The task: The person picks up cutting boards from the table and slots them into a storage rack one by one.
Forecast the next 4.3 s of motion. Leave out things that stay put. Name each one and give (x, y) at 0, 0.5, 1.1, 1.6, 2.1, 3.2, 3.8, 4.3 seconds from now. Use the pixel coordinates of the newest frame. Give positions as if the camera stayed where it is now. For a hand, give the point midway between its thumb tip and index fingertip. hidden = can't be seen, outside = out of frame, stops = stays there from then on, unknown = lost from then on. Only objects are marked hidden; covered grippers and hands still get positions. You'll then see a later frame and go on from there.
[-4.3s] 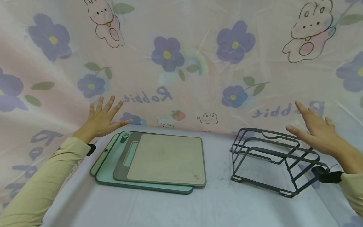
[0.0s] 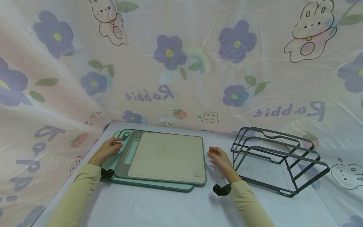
beige cutting board with gray handle: (163, 157) (163, 157) (163, 157) (163, 156) (162, 157) (166, 155) (168, 148) (170, 146)
left hand: (122, 143) (125, 145) (126, 147) (128, 148) (129, 149) (128, 142) (128, 138) (129, 135)
right hand: (210, 151) (206, 156) (204, 156) (203, 157) (203, 157) (207, 153) (211, 145) (215, 140)

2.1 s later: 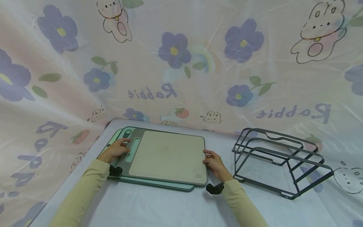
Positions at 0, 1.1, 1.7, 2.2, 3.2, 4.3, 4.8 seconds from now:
beige cutting board with gray handle: (164, 156) (168, 154) (170, 147) (172, 144) (173, 136) (184, 117) (191, 109)
left hand: (130, 147) (130, 140) (130, 137) (131, 134) (129, 124) (138, 105) (145, 98)
right hand: (205, 157) (209, 153) (213, 145) (217, 140) (217, 134) (232, 117) (240, 109)

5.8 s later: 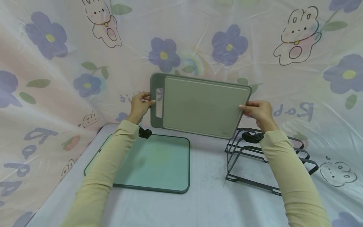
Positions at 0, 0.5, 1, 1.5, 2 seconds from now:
beige cutting board with gray handle: (199, 106) (207, 107) (215, 109) (227, 111) (238, 116)
left hand: (155, 98) (164, 99) (172, 102) (182, 104) (192, 108)
right hand: (245, 105) (252, 106) (260, 108) (275, 112) (287, 116)

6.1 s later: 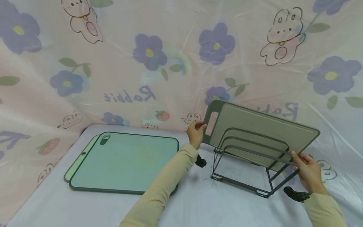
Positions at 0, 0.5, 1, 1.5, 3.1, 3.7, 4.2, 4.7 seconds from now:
left hand: (207, 124) (207, 122) (207, 122) (207, 122) (202, 125) (192, 126) (178, 128) (162, 126)

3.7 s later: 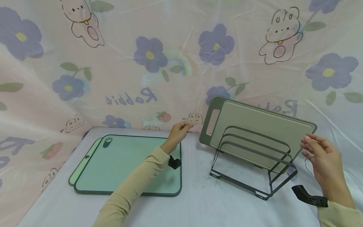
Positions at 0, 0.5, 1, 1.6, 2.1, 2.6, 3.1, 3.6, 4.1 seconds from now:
left hand: (193, 126) (180, 128) (164, 127) (140, 129) (117, 130) (100, 138) (97, 142) (91, 149) (91, 155)
right hand: (310, 138) (298, 129) (262, 126) (222, 133) (204, 139) (195, 145) (192, 149) (188, 155) (183, 159)

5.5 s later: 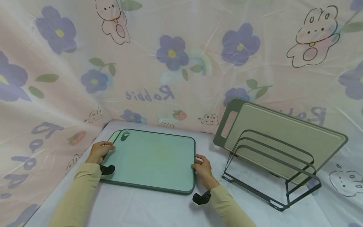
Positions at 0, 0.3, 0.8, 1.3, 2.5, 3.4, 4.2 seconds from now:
teal cutting board with dark rim and corner hole: (150, 160) (151, 160) (151, 159) (151, 158) (153, 151) (160, 143) (163, 138)
left hand: (114, 147) (115, 147) (114, 146) (114, 142) (112, 137) (116, 128) (117, 122)
right hand: (195, 161) (196, 161) (196, 161) (197, 161) (201, 150) (208, 144) (211, 137)

